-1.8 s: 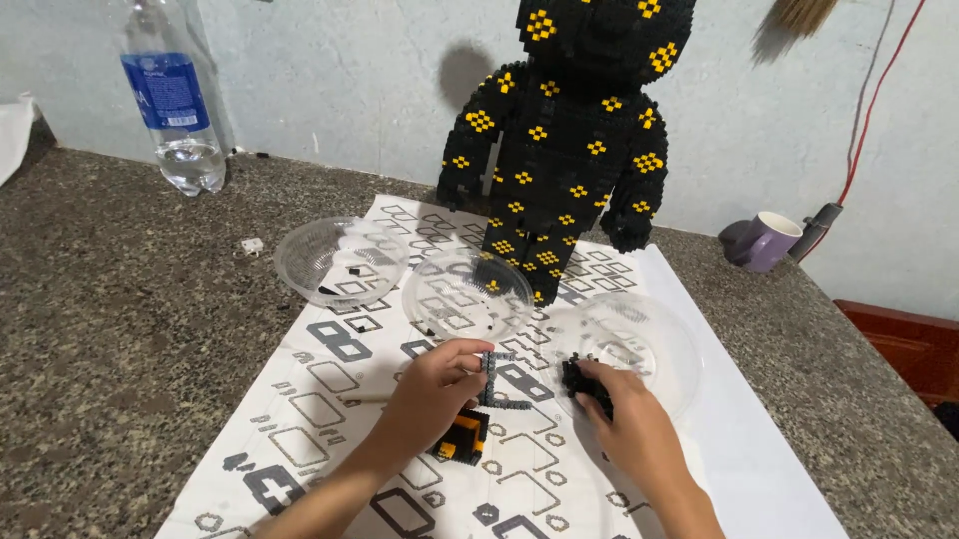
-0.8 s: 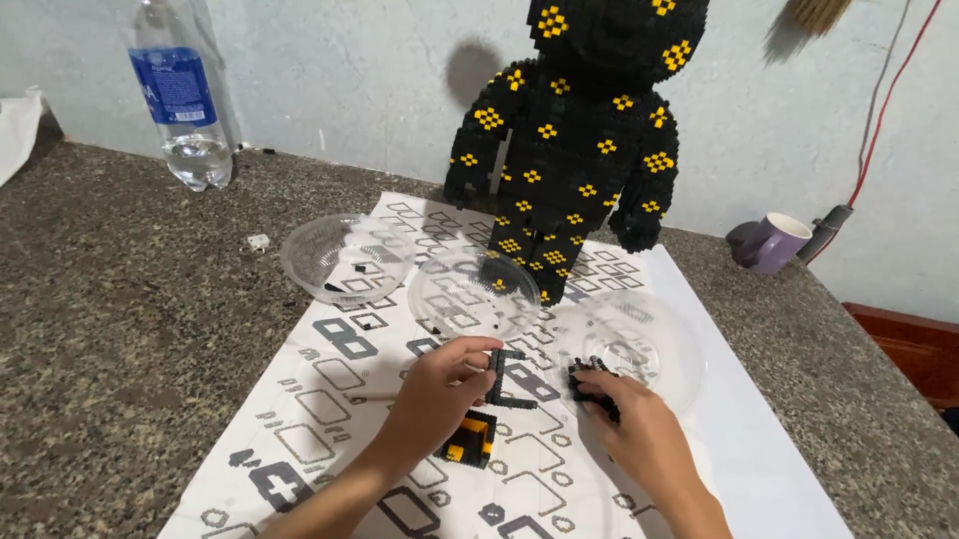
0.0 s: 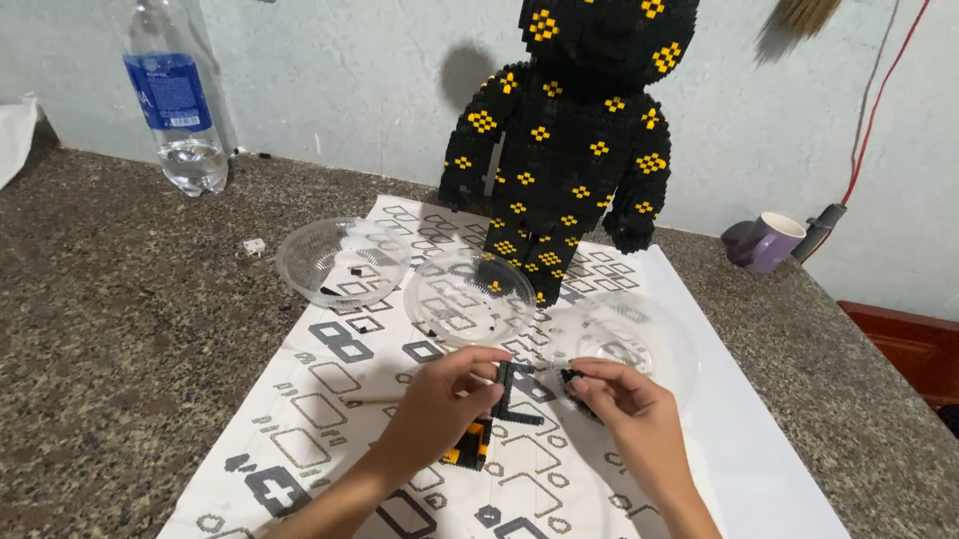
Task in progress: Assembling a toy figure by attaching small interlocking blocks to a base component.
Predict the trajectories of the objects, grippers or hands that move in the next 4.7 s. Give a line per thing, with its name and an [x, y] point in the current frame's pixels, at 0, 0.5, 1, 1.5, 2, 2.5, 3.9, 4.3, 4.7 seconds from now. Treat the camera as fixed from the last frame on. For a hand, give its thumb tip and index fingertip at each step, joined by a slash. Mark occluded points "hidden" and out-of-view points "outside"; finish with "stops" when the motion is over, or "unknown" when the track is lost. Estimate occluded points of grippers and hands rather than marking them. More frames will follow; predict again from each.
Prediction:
black U-shaped block frame: [509, 395] [515, 391] [488, 356] [477, 356] [515, 406] [522, 411] [532, 401] stops
small black brick: [571, 374] [555, 395] [654, 352] [599, 365] hidden hidden hidden hidden hidden
left hand: [500, 391]/[509, 364] [505, 388]/[515, 359] [476, 357]/[481, 330] [468, 352]/[481, 331] [508, 393]/[520, 372] [501, 408]/[519, 381] [506, 416]/[516, 406] [508, 417]/[519, 409] [513, 419]/[518, 413]
right hand: [587, 385]/[576, 369] [557, 404]/[550, 382] [662, 357]/[662, 341] [616, 372]/[601, 348] [557, 386]/[516, 398] [561, 382]/[512, 395] [557, 396]/[526, 384] stops

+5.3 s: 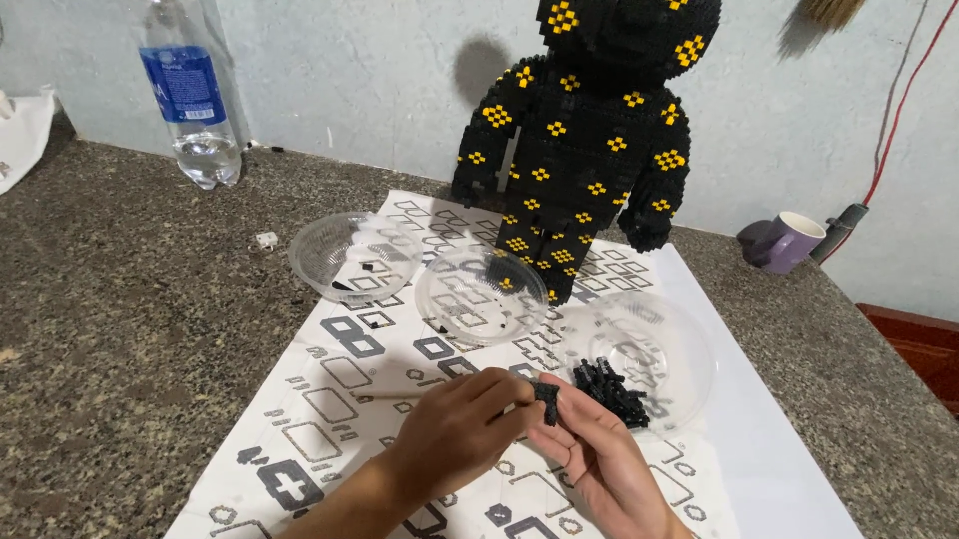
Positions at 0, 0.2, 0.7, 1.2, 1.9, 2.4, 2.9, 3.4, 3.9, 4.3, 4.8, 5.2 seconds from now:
black and yellow block assembly: [479, 447] [479, 447] [479, 447] [479, 447] [479, 447] [446, 442] [443, 438] [449, 444] [453, 453] stops
black U-shaped block frame: [545, 400] [547, 399] [534, 390] [494, 400] [487, 401] [477, 412] [476, 411] [483, 416] [487, 425] [488, 426] [495, 431] [496, 434]
left hand: [528, 423]/[526, 416] [529, 425]/[528, 414] [514, 378]/[522, 362] [461, 359]/[470, 367] [468, 405]/[471, 391] [470, 419]/[464, 404] [468, 417]/[459, 399] [466, 423]/[471, 403] [468, 421]/[483, 406] [467, 426]/[481, 408] [476, 432]/[487, 414] [474, 432]/[485, 420]
right hand: [567, 403]/[539, 379] [569, 403]/[538, 381] [558, 402]/[541, 375] [522, 414]/[510, 396] [511, 414]/[498, 403] [495, 424]/[481, 407] [474, 468]/[483, 397] [470, 480]/[484, 399] [462, 491]/[495, 385] [465, 490]/[491, 387] stops

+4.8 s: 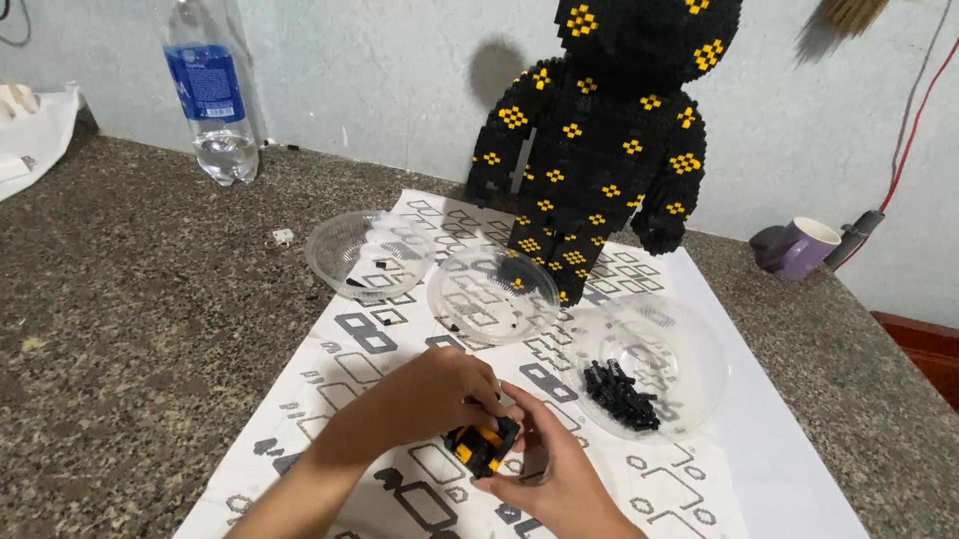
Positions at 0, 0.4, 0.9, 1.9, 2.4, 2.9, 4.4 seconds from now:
black and yellow block assembly: [484, 445] [483, 447] [485, 447] [508, 442] [531, 430] stops
small white plastic hammer: [475, 387] [475, 387] [475, 387] [475, 387] [465, 389] [523, 413] [516, 399]
left hand: [488, 430]/[499, 412] [486, 430]/[497, 418] [486, 428]/[494, 419] [461, 381]/[454, 377] [452, 398]/[433, 380] [505, 409]/[503, 417] [499, 396]/[497, 398]
right hand: [479, 489]/[496, 386] [480, 491]/[498, 390] [499, 467]/[512, 410] [524, 450]/[512, 408] [540, 414]/[527, 388] [521, 466]/[535, 442] [527, 476]/[549, 438]

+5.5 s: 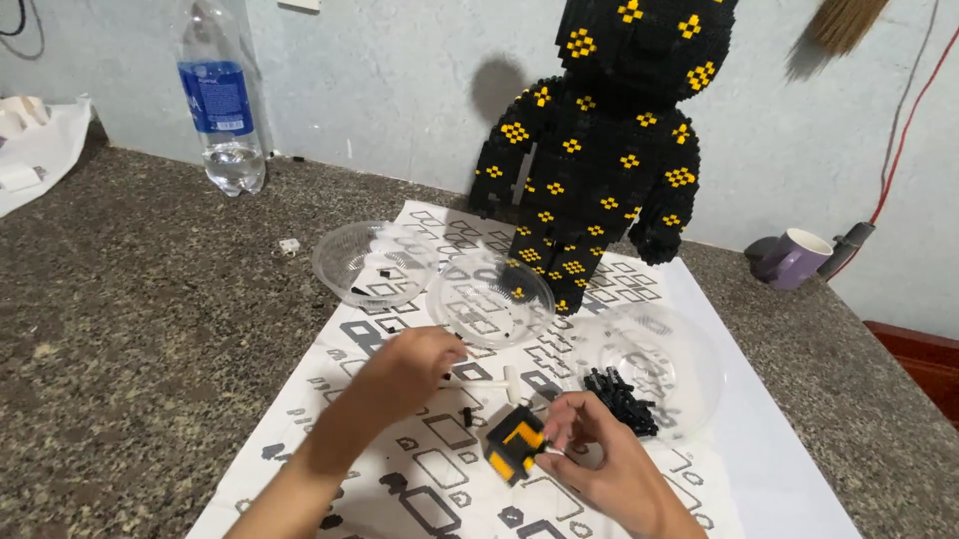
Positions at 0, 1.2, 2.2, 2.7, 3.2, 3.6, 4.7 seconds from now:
black and yellow block assembly: [514, 445] [523, 433] [535, 424] [532, 425] [527, 438] stops
thin black brick: hidden [487, 363] [497, 380] [498, 390] [509, 393] [528, 408] hidden
left hand: [452, 355]/[458, 352] [488, 372]/[491, 360] [494, 393]/[507, 377] [498, 402]/[503, 388] [508, 402]/[510, 390] [519, 411]/[518, 402] [504, 415]/[513, 387]
right hand: [542, 466]/[548, 417] [513, 479]/[525, 387] [519, 463]/[543, 392] [520, 464]/[541, 398] [507, 479]/[530, 397] [504, 481]/[520, 401] [515, 486]/[526, 401]

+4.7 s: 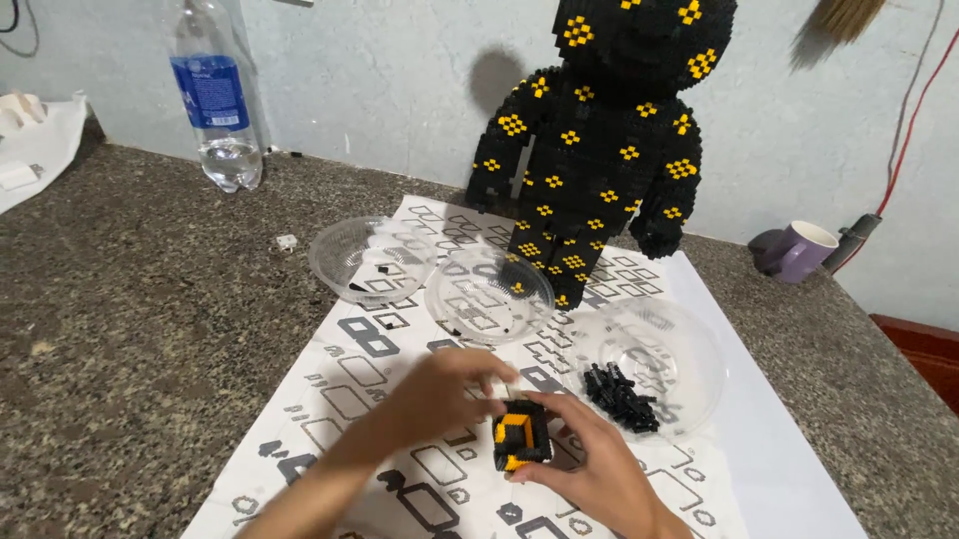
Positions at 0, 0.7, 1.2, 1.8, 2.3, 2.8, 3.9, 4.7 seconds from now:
small white plastic hammer: [502, 391] [519, 344] [518, 393] [514, 385] [517, 391] [522, 392] [478, 411] [463, 410]
left hand: [503, 410]/[513, 382] [489, 357]/[505, 358] [503, 395]/[514, 387] [496, 390]/[514, 380] [495, 394]/[509, 384] [502, 398]/[514, 387] [457, 404]/[459, 394] [463, 365]/[464, 363]
right hand: [514, 482]/[526, 396] [517, 478]/[527, 402] [517, 477]/[532, 404] [517, 479]/[531, 405] [516, 477]/[535, 402] [520, 479]/[535, 409] [521, 458]/[534, 383] [520, 465]/[533, 379]

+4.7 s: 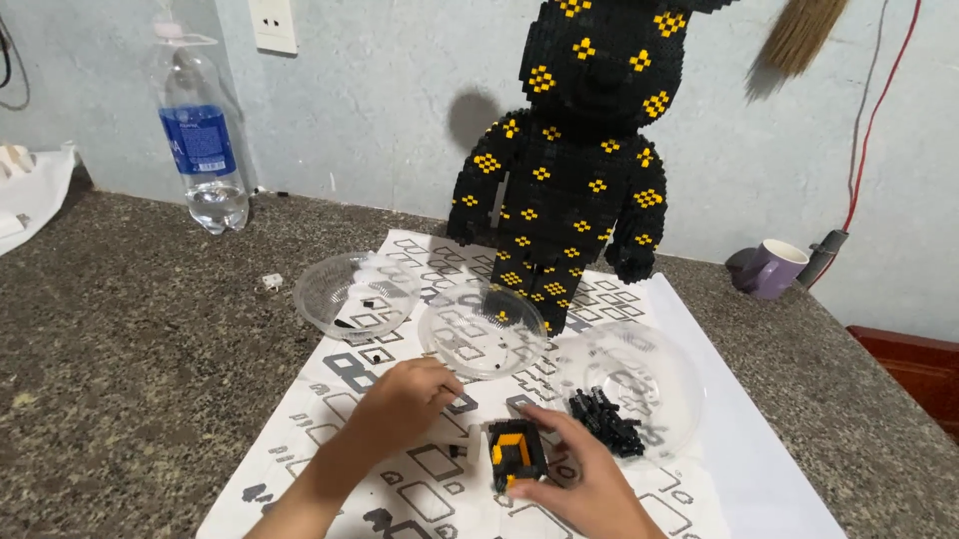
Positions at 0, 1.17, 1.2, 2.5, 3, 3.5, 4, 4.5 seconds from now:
small flat black brick: [453, 394] [539, 416] [542, 413] [518, 420] hidden hidden hidden hidden
left hand: [453, 395]/[454, 393] [518, 432]/[516, 431] [514, 429]/[514, 429] [507, 424]/[510, 413] [506, 432]/[505, 426] [508, 432]/[505, 425] [507, 432]/[502, 426] [499, 442]/[502, 434]
right hand: [512, 494]/[522, 406] [558, 440]/[552, 411] [562, 438]/[555, 409] [515, 497]/[523, 426] [517, 502]/[527, 432] stops

